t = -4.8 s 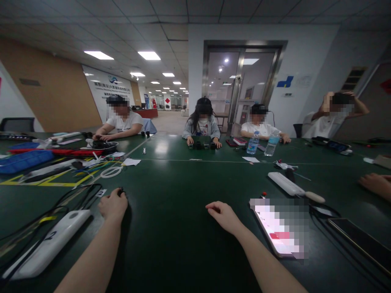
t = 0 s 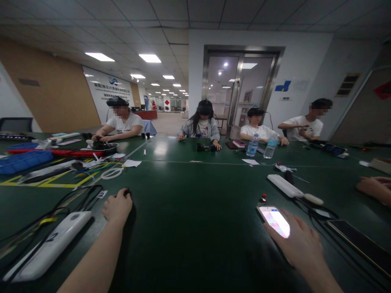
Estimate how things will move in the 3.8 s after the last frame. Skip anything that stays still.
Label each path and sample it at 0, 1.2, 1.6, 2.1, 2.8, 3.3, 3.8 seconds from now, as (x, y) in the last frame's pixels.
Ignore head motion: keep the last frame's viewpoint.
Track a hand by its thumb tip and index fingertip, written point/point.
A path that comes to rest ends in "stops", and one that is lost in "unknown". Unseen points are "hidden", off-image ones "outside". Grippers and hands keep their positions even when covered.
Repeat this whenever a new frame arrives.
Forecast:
small black device: (127, 193) (194, 214) stops
tiny thin insert piece: hidden (204, 202) (223, 192) (223, 192) (220, 195) (214, 199) hidden
left hand: (128, 192)/(125, 190) (192, 222)/(197, 210) (192, 222)/(197, 209) (192, 221)/(196, 209) (192, 221)/(195, 209) (192, 221)/(196, 210) (192, 221)/(197, 216)
right hand: (269, 220)/(280, 211) (207, 205)/(205, 201) (223, 194)/(224, 191) (223, 195)/(224, 192) (220, 196)/(222, 194) (214, 202)/(214, 197) (199, 220)/(194, 215)

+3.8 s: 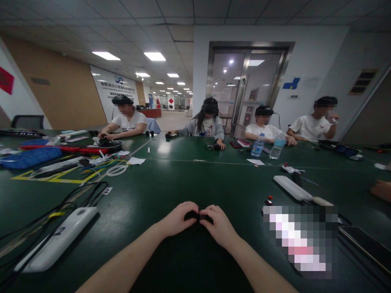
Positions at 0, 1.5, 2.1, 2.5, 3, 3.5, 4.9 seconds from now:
small black device: (199, 216) (135, 190) (128, 191) stops
left hand: (195, 221)/(200, 216) (136, 191)/(138, 187) (125, 192)/(125, 188) (126, 191)/(125, 188) stops
right hand: (202, 221)/(197, 215) (228, 205)/(225, 202) (227, 208)/(223, 205) stops

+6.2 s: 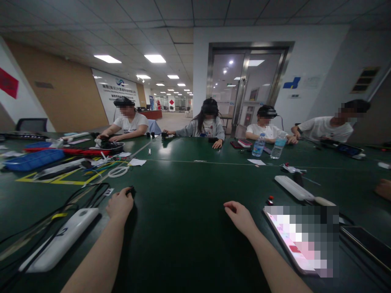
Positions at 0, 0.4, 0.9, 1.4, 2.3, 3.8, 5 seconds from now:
small black device: (131, 192) (130, 192) (130, 191) (130, 191) (131, 194) (205, 219) (202, 219)
left hand: (129, 192)/(129, 189) (130, 193)/(129, 190) (129, 193)/(124, 189) (130, 193)/(124, 190) (131, 194)/(124, 192) (202, 226)/(205, 207) (201, 226)/(205, 208)
right hand: (227, 208)/(223, 206) (228, 208)/(224, 206) (227, 208)/(224, 206) (227, 208)/(223, 206) (227, 209)/(223, 206) (208, 228)/(206, 223) (233, 196)/(235, 194)

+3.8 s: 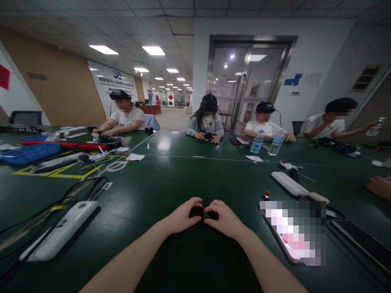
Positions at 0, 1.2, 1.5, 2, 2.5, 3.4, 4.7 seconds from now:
small black device: (202, 212) (200, 212) (200, 212) (200, 212) (196, 208) (198, 211) (198, 207)
left hand: (200, 219)/(203, 201) (199, 219)/(202, 202) (199, 219)/(203, 204) (198, 218)/(203, 206) (193, 215)/(198, 202) (195, 216)/(200, 211) (192, 216)/(202, 212)
right hand: (205, 221)/(204, 216) (230, 190)/(232, 188) (231, 190)/(233, 189) (233, 191)/(234, 189) (227, 193)/(228, 190) (200, 215)/(197, 210) (202, 211)/(201, 214)

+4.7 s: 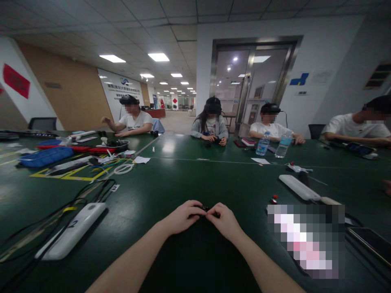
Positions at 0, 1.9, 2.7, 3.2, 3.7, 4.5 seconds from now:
small black device: (203, 210) (133, 189) stops
left hand: (197, 219)/(207, 216) (133, 190)/(132, 187) (133, 191)/(131, 186) (133, 190)/(128, 186) (133, 190)/(128, 187) (134, 191)/(126, 193)
right hand: (208, 214)/(207, 217) (229, 206)/(225, 204) stops

